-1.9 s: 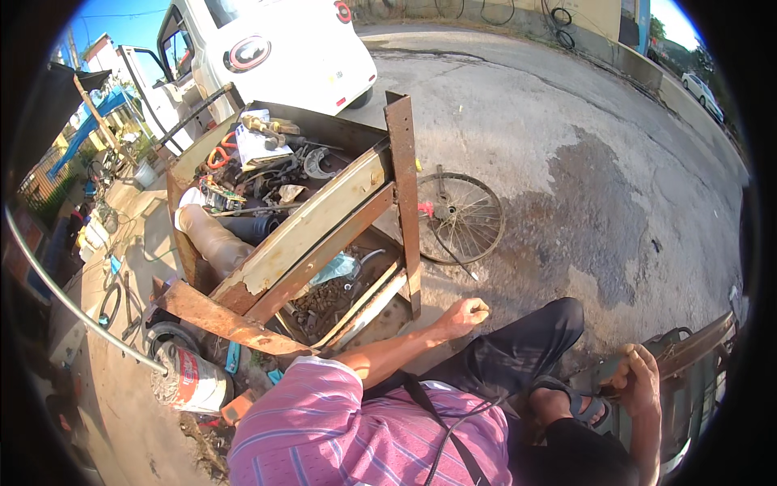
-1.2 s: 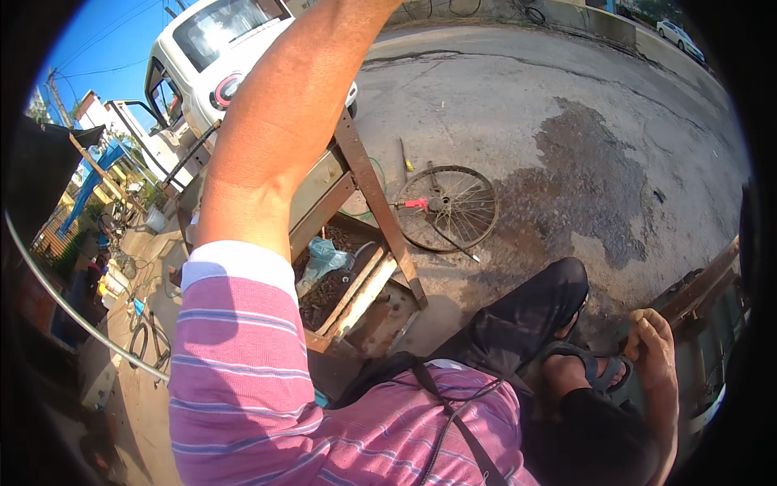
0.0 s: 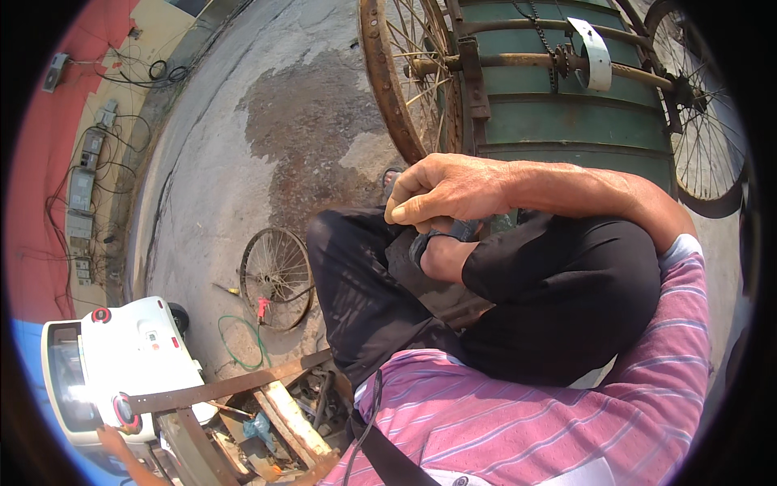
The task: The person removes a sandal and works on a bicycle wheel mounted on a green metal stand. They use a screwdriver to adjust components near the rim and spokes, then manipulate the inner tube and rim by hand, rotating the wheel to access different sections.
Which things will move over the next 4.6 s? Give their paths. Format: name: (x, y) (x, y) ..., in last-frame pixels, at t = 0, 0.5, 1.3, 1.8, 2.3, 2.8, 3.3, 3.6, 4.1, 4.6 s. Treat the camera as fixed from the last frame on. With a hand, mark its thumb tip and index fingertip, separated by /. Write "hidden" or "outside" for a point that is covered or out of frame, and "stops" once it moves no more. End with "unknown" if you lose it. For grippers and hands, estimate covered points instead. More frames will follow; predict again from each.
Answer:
wooden-handled screwdriver: hidden hidden (420, 120) (535, 192) (510, 171) (501, 174) (487, 165) (472, 163) (475, 177) (479, 184)
rusty tireless spoked wheel: (410, 67) (410, 67) (410, 67) (410, 67) (402, 93) (399, 92) (417, 97) (409, 91) (398, 94) (397, 95)
right hand: (395, 218)/(403, 224) (381, 180)/(384, 177) (453, 146)/(451, 152) (560, 191)/(554, 185) (530, 165)/(528, 165) (510, 174)/(514, 168) (494, 174)/(500, 164) (479, 170)/(482, 159) (490, 173)/(490, 173) (496, 179)/(496, 181)

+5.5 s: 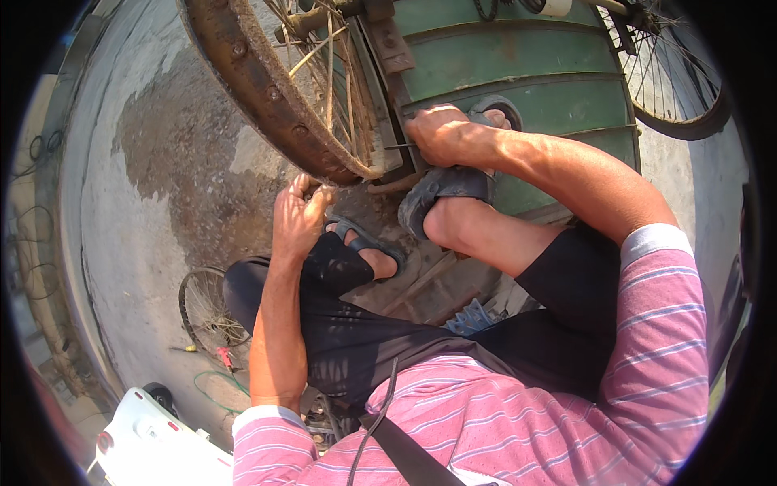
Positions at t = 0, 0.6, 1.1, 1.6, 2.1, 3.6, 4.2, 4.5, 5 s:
rusty tireless spoked wheel: (289, 67) (291, 65) (294, 76) (287, 65) (287, 64) (309, 60) (310, 57) (298, 59) (301, 65)
left hand: (327, 186)/(328, 189) (340, 186)/(338, 199) (323, 190)/(327, 195) (323, 191)/(320, 196) (329, 196)/(328, 200) (351, 171)/(344, 166) (358, 180)/(350, 173) stops
right hand: (431, 147)/(428, 143) (425, 145)/(425, 142) (428, 148)/(425, 142) (429, 145)/(426, 137) (426, 148)/(424, 140) (418, 139)/(416, 132) (415, 132)/(415, 128) (417, 130)/(419, 126) (411, 135)/(412, 132)

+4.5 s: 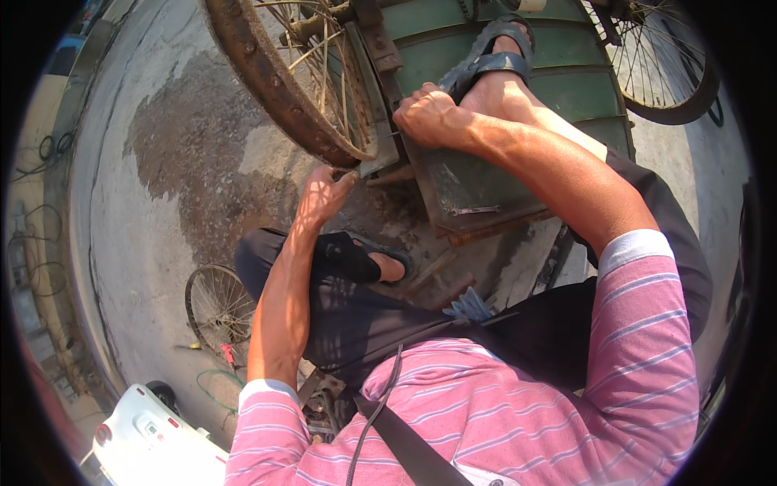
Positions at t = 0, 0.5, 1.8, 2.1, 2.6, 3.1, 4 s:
right hand: (410, 125)/(412, 122) (405, 130)/(406, 127) (398, 130)/(398, 131) (395, 135)/(398, 135) (394, 134)/(397, 134) (393, 134)/(394, 134) (388, 132)/(394, 132)

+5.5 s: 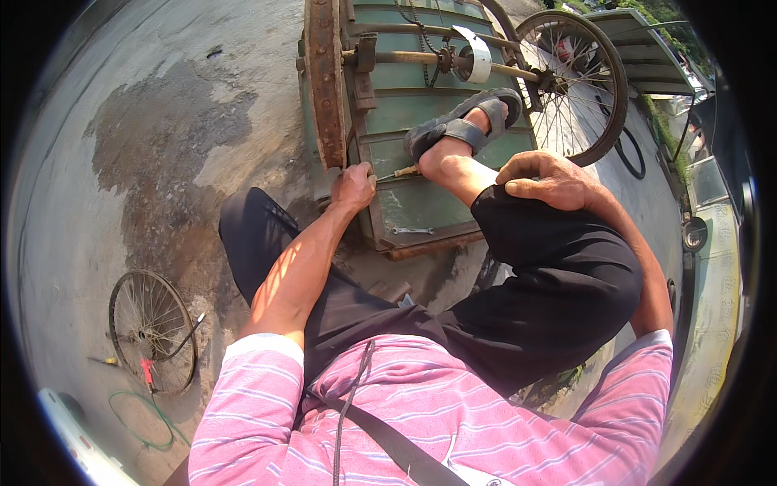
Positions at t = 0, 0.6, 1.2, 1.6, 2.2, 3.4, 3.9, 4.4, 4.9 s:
left hand: (374, 178)/(369, 176) (369, 182)/(364, 178) (365, 188)/(357, 187) (360, 179)/(355, 181) (360, 172)/(360, 173) (349, 170)/(345, 172) stops
right hand: (510, 189)/(502, 187) (522, 189)/(513, 189) (535, 204)/(523, 204) (529, 186)/(516, 185) (469, 150)/(457, 155) (482, 145)/(468, 150) (481, 142)/(467, 148) (478, 141)/(463, 145) (474, 139)/(458, 144)

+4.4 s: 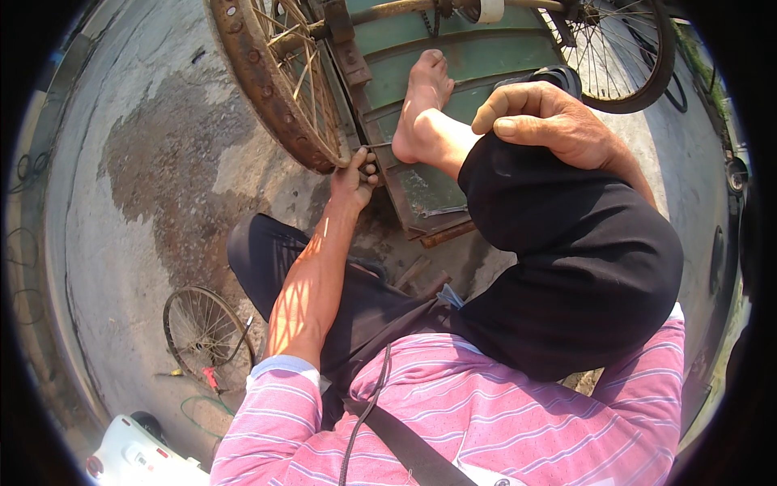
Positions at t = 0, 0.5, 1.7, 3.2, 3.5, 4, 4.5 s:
rusty tireless spoked wheel: (284, 63) (278, 66) (285, 85) (278, 78) (276, 79) (273, 77) (269, 88)
left hand: (361, 150)/(358, 152) (360, 152)/(358, 154) (367, 152)/(366, 152) (362, 151)/(361, 154) (363, 151)/(361, 154) (363, 155)/(361, 156) (320, 168)/(317, 164)
right hand: (497, 128)/(478, 130) (490, 126)/(471, 130) (426, 178)/(425, 167) (436, 168)/(436, 162) (434, 169)/(433, 164) (432, 171)/(432, 166) (380, 119)/(377, 116)

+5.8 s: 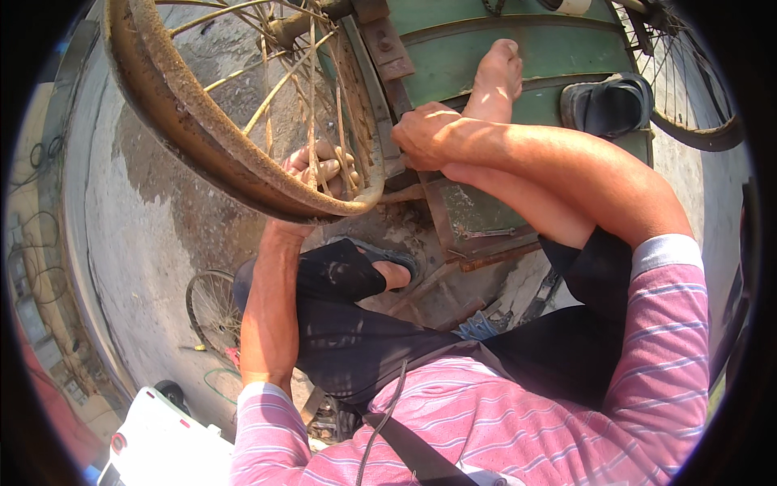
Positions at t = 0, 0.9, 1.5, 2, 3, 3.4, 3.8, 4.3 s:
left hand: (332, 167)/(336, 162) (502, 41)/(514, 49) (376, 137)/(387, 146) (360, 172)/(364, 175) (345, 182)/(344, 188) (322, 185)/(326, 191) (297, 175)/(296, 172) (232, 135)/(270, 159)

